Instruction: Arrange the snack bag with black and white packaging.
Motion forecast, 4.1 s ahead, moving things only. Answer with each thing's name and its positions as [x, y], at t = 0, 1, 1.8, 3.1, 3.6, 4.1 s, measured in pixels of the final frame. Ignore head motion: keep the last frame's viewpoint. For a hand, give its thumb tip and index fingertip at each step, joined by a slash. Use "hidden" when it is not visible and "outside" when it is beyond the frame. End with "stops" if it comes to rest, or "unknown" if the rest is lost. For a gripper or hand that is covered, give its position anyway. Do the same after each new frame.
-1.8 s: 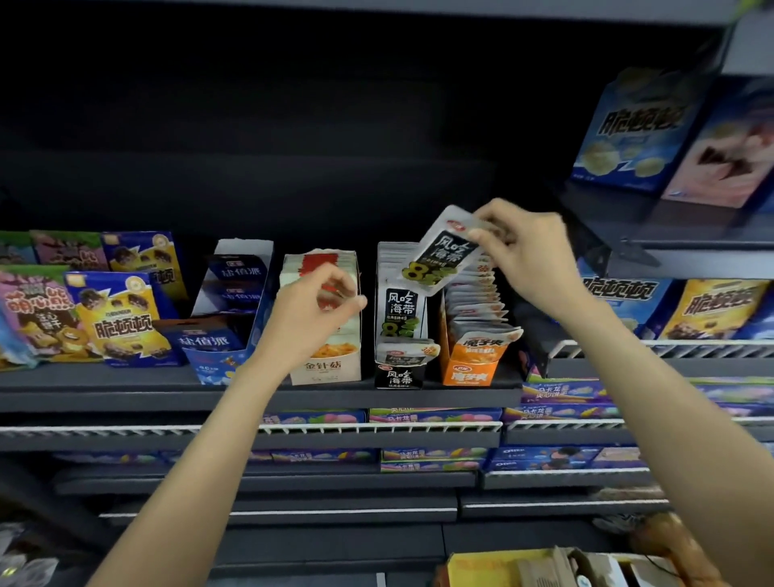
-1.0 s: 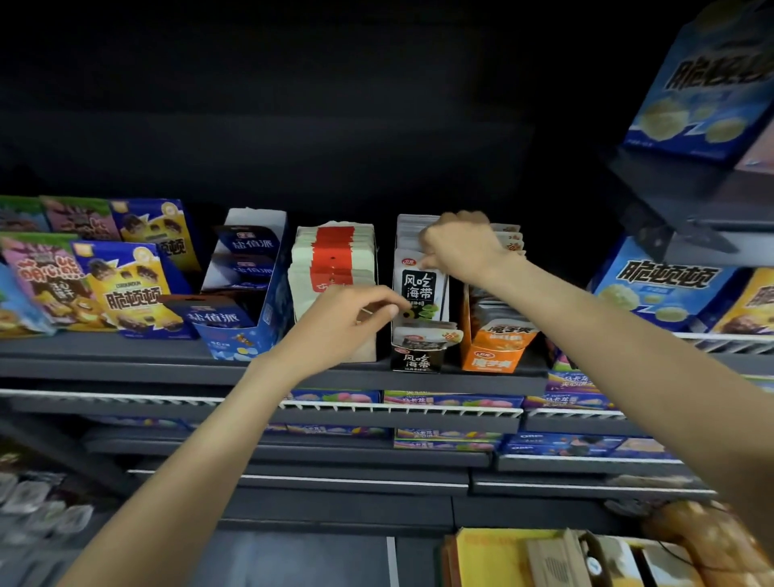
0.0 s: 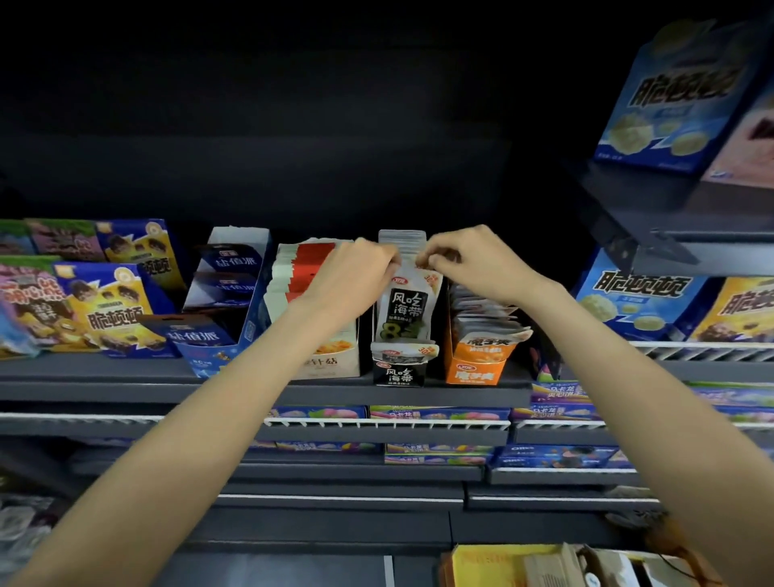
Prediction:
black and white seaweed snack bag: [406, 305] [477, 258] [445, 255] [400, 306] stops
left hand: [395, 257]/[395, 256] [389, 280]/[402, 260] [387, 241]/[389, 228] [385, 355]/[388, 342] [392, 323]/[393, 326] [395, 327]/[400, 321]
right hand: [432, 255]/[417, 260] [538, 223]/[540, 210] [496, 262]/[494, 279] [404, 279]/[398, 266] [416, 273]/[426, 259] [420, 298]/[396, 281]

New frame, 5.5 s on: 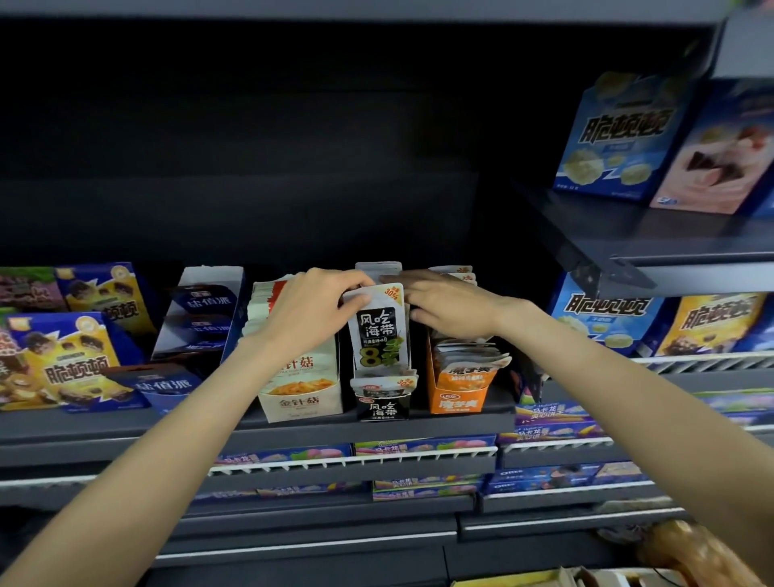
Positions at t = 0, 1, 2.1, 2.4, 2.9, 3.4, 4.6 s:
black and white seaweed snack bag: [379, 329] [431, 277] [426, 291] [412, 286] [376, 335] [379, 352] [379, 352]
black and white seaweed snack bag: hidden hidden hidden hidden [382, 372] [382, 374] [409, 270]
left hand: [369, 292]/[376, 285] [373, 295]/[373, 285] [358, 303]/[358, 295] [359, 346]/[364, 323] [361, 398]/[372, 384] [359, 385]/[372, 380] [362, 303]/[351, 280]
right hand: [406, 309]/[385, 289] [493, 251]/[489, 245] [495, 262]/[498, 265] [471, 249]/[476, 251] [375, 294]/[382, 286] [381, 329]/[382, 317] [476, 231]/[465, 227]

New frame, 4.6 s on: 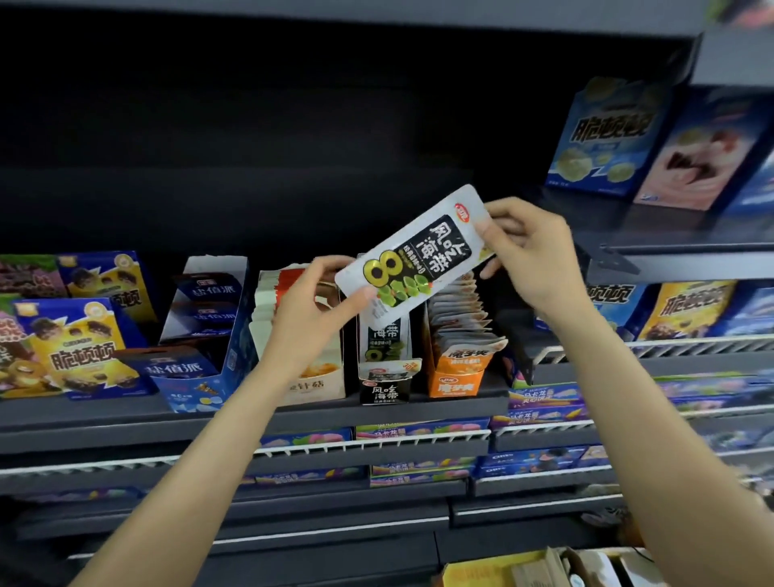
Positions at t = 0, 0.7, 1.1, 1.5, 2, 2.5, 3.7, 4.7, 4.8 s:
black and white seaweed snack bag: [416, 257] [442, 298] [434, 271] [420, 274] [386, 301] [383, 322] hidden hidden hidden
black and white seaweed snack bag: hidden hidden hidden hidden hidden hidden [404, 318] [396, 271] [395, 272]
left hand: [372, 287]/[361, 266] [366, 296]/[373, 308] [374, 284]/[365, 271] [371, 288]/[359, 276] [383, 367]/[382, 343] [374, 370]/[381, 361] [372, 356]/[372, 325] [379, 282]/[377, 253] [376, 285]/[374, 255]
right hand: [479, 220]/[469, 216] [520, 293]/[513, 297] [505, 267]/[506, 256] [482, 251]/[476, 244] [409, 272]/[405, 261] [392, 292]/[395, 286] [435, 286]/[438, 288] [442, 256]/[439, 228] [440, 255]/[437, 229]

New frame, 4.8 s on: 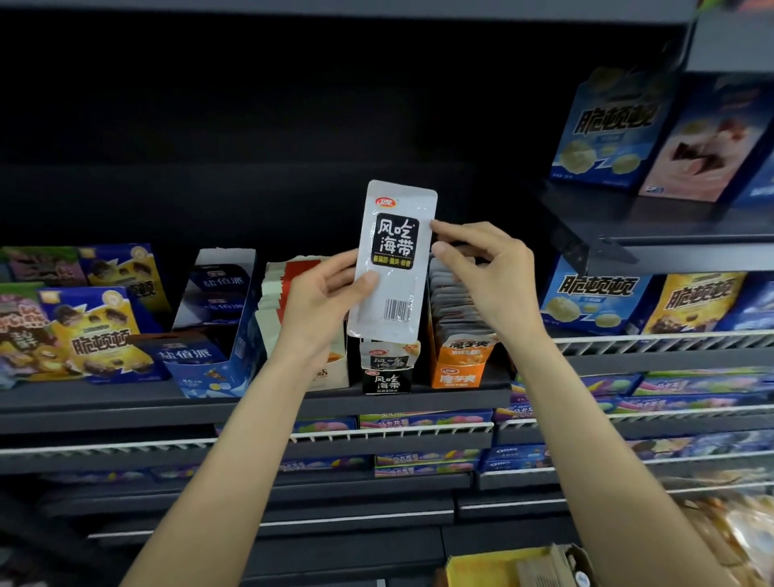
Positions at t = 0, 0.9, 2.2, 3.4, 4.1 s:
black and white seaweed snack bag: [393, 261] [414, 243] [384, 299] hidden hidden
black and white seaweed snack bag: [389, 356] [389, 356] [385, 341] [367, 295] [362, 325]
left hand: [375, 274]/[373, 245] [395, 305]/[390, 275] [364, 322]/[370, 308] [326, 263]/[327, 233] [355, 291]/[351, 275]
right hand: [437, 245]/[434, 220] [462, 231]/[456, 217] [407, 278]/[412, 265] [400, 319]/[398, 303] [395, 374]/[376, 355]

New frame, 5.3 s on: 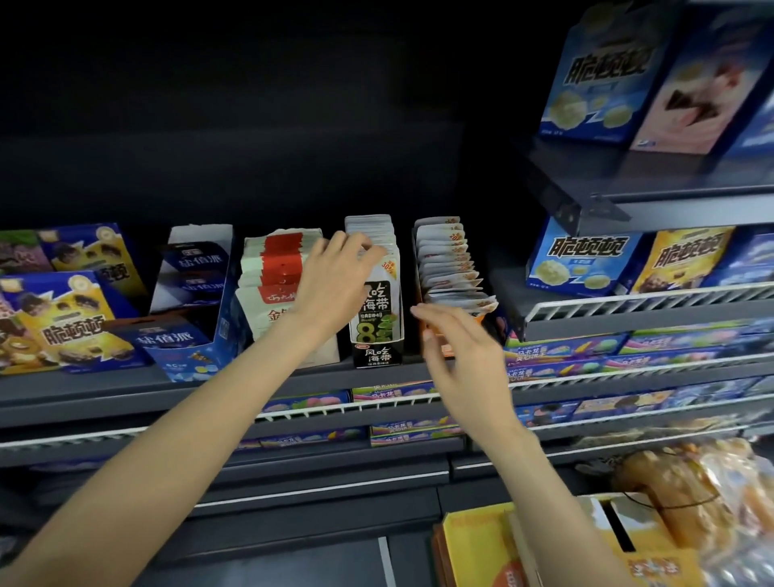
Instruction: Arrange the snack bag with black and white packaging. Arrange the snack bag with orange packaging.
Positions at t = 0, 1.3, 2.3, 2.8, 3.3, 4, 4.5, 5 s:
orange konjac snack bag: hidden [430, 177] [393, 253] [429, 228] [487, 166] [438, 196] [428, 218] [419, 237]
left hand: [363, 285]/[376, 249] [395, 220]/[359, 174] [323, 263]/[337, 266] [359, 249]/[362, 240] [409, 230]/[414, 207] [433, 267]/[440, 248] [429, 269]/[437, 256] [423, 276]/[425, 262]
right hand: [429, 328]/[415, 304] [484, 122]/[478, 117] [475, 243]/[469, 247] [493, 201]/[493, 205] [557, 140]/[525, 117] [481, 172]/[450, 152] [450, 190]/[424, 180] [432, 213]/[415, 215]

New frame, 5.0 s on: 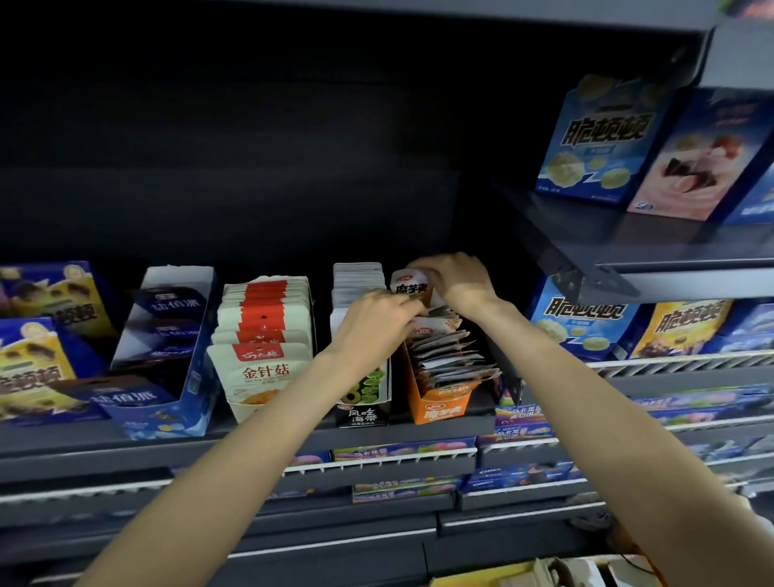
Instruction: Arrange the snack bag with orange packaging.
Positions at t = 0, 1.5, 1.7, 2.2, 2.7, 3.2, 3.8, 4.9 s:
orange konjac snack bag: hidden hidden [411, 313] [410, 310] [410, 281] [444, 255] [452, 263] [417, 318]
left hand: [413, 331]/[416, 316] [392, 350]/[405, 332] [379, 350]/[403, 330] [381, 348]/[404, 319] [383, 345]/[407, 316] [390, 332]/[410, 307] [388, 291]/[381, 274] [323, 324]/[331, 318]
right hand: [424, 264]/[407, 263] [424, 310]/[416, 301] [423, 302]/[417, 297] [415, 305]/[408, 298] [425, 250]/[429, 243] [468, 242]/[477, 233] [494, 242]/[498, 239] [497, 308]/[490, 304]

